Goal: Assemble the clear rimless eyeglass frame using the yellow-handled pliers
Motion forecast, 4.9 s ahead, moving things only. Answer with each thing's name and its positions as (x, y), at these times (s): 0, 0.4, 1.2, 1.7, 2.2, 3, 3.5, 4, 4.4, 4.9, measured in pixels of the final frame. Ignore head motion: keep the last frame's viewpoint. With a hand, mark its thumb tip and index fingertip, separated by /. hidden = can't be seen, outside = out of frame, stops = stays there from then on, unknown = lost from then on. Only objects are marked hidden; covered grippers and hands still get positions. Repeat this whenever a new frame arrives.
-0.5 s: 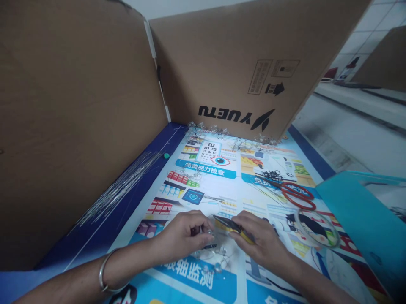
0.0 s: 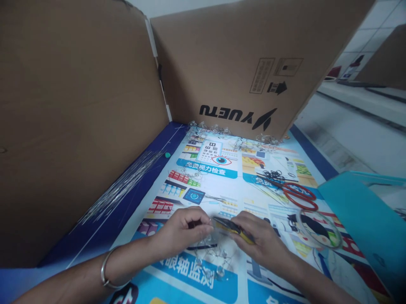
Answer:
yellow-handled pliers: (233, 227) (237, 233) (234, 236) (234, 238) stops
right hand: (234, 232)/(229, 225) (242, 237)/(236, 230) (240, 241)/(236, 238) (242, 242)/(238, 239) (240, 244)/(237, 244) (238, 245)/(235, 244) (237, 248)/(234, 243) (238, 250)/(235, 245) (238, 248)/(234, 243) (237, 248)/(233, 242)

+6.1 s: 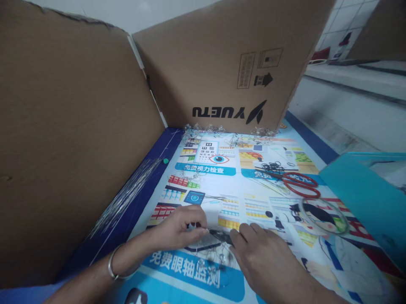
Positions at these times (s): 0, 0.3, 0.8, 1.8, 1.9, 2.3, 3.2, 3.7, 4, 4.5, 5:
left hand: (208, 231)/(204, 235) (206, 227)/(204, 232) (204, 224)/(197, 230) (206, 226)/(199, 231) (206, 226)/(201, 231) (206, 226)/(202, 233) (206, 233)/(203, 238) (205, 229)/(200, 234) (206, 229)/(201, 234) stops
right hand: (238, 246)/(237, 246) (238, 246)/(236, 246) (237, 246)/(233, 241) (232, 251)/(231, 243) (233, 250)/(230, 243) (232, 251)/(233, 247) (234, 254)/(233, 252) (234, 249)/(233, 245) (232, 251)/(231, 247) (232, 249)/(231, 245) (233, 247)/(231, 246)

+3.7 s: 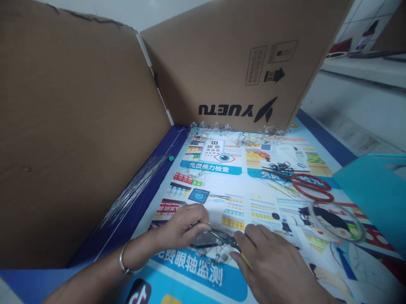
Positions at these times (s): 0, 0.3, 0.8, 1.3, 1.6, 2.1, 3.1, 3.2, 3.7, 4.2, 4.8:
yellow-handled pliers: (231, 241) (230, 241) (231, 242) (231, 241) (231, 242) (230, 242) (238, 236) (241, 238) (241, 254) (237, 248) (234, 252)
clear rimless eyeglass frame: (210, 243) (210, 245) (211, 245) (212, 245) (212, 245) (211, 245) (210, 240) (209, 240) (208, 246) (206, 252) (205, 256)
left hand: (209, 227)/(204, 231) (210, 227)/(205, 232) (210, 229)/(206, 233) (210, 229)/(207, 233) (211, 231)/(207, 235) (210, 234)/(207, 236) (207, 220)/(201, 226) (206, 220)/(201, 225) (205, 223)/(200, 230) (203, 233)/(199, 242) (203, 237)/(205, 241)
right hand: (238, 250)/(237, 245) (236, 251)/(235, 247) (236, 249)/(235, 245) (237, 247)/(235, 246) (236, 251)/(235, 249) (236, 250)/(236, 248) (241, 243)/(238, 234) (245, 245)/(241, 234) (246, 263)/(240, 252) (244, 253)/(240, 250) (244, 256)/(240, 256)

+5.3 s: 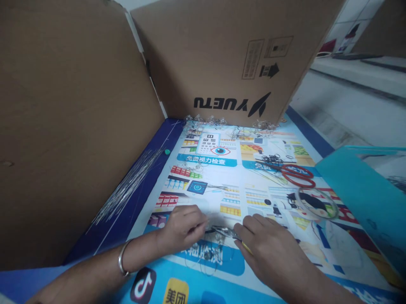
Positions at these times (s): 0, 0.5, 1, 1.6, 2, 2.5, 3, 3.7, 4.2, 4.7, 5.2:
yellow-handled pliers: (232, 235) (232, 235) (228, 231) (215, 221) (216, 221) stops
clear rimless eyeglass frame: (208, 241) (209, 241) (202, 237) (191, 228) stops
left hand: (204, 222)/(206, 227) (210, 223)/(212, 228) (200, 213)/(202, 221) (191, 207)/(193, 213) (192, 212)/(196, 214) (193, 215)/(196, 218) (192, 217)/(195, 219) stops
right hand: (245, 238)/(240, 239) (242, 239)/(239, 238) (234, 234)/(232, 234) (216, 223)/(212, 217) (218, 223)/(213, 217) (218, 224)/(213, 219) stops

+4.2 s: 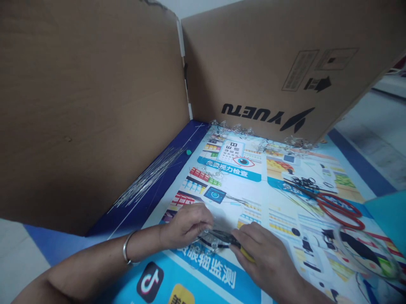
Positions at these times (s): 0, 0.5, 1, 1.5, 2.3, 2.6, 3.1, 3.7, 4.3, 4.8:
yellow-handled pliers: (232, 240) (235, 239) (232, 240) (232, 242) (235, 244) (230, 251) (231, 252) (222, 254) (202, 245) (198, 246)
clear rimless eyeglass frame: (210, 240) (211, 239) (212, 240) (212, 241) (210, 239) (210, 239) (208, 244) (206, 245) (204, 239) (202, 236)
left hand: (211, 227)/(213, 231) (210, 226)/(213, 230) (210, 226)/(215, 229) (210, 228)/(215, 232) (211, 221)/(210, 225) (212, 218)/(209, 224) (211, 220)/(208, 225) (212, 221)/(208, 225) (215, 224)/(211, 229) (213, 216)/(208, 221)
right hand: (236, 243)/(231, 235) (237, 242)/(233, 233) (236, 244)/(232, 235) (235, 246)/(231, 237) (240, 247)/(235, 242) (247, 257)/(239, 258) (247, 261)/(239, 262) (233, 268)/(228, 267) (206, 263)/(205, 264) (212, 261)/(204, 254)

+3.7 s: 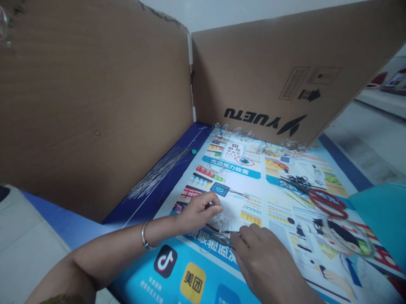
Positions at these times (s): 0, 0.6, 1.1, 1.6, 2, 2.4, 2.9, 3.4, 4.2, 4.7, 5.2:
yellow-handled pliers: (230, 236) (212, 229) (209, 228) (246, 235) (247, 229) stops
clear rimless eyeglass frame: (218, 226) (216, 221) (215, 218) (219, 224) (227, 224) (228, 225) (230, 225) (232, 225) stops
left hand: (222, 207)/(218, 211) (225, 209)/(221, 213) (224, 201)/(219, 206) (223, 203)/(220, 207) (224, 205)/(222, 209) (223, 208)/(221, 214) (223, 211)/(224, 216) (224, 212)/(226, 219) (224, 212)/(224, 218) (221, 210)/(221, 216) (225, 216)/(227, 221)
right hand: (240, 247)/(235, 246) (216, 244)/(215, 245) (222, 240)/(216, 234) (249, 241)/(246, 229) (251, 235)/(246, 225) (249, 234)/(245, 226) (252, 235)/(246, 226) (252, 234)/(246, 226) (252, 236)/(247, 228) stops

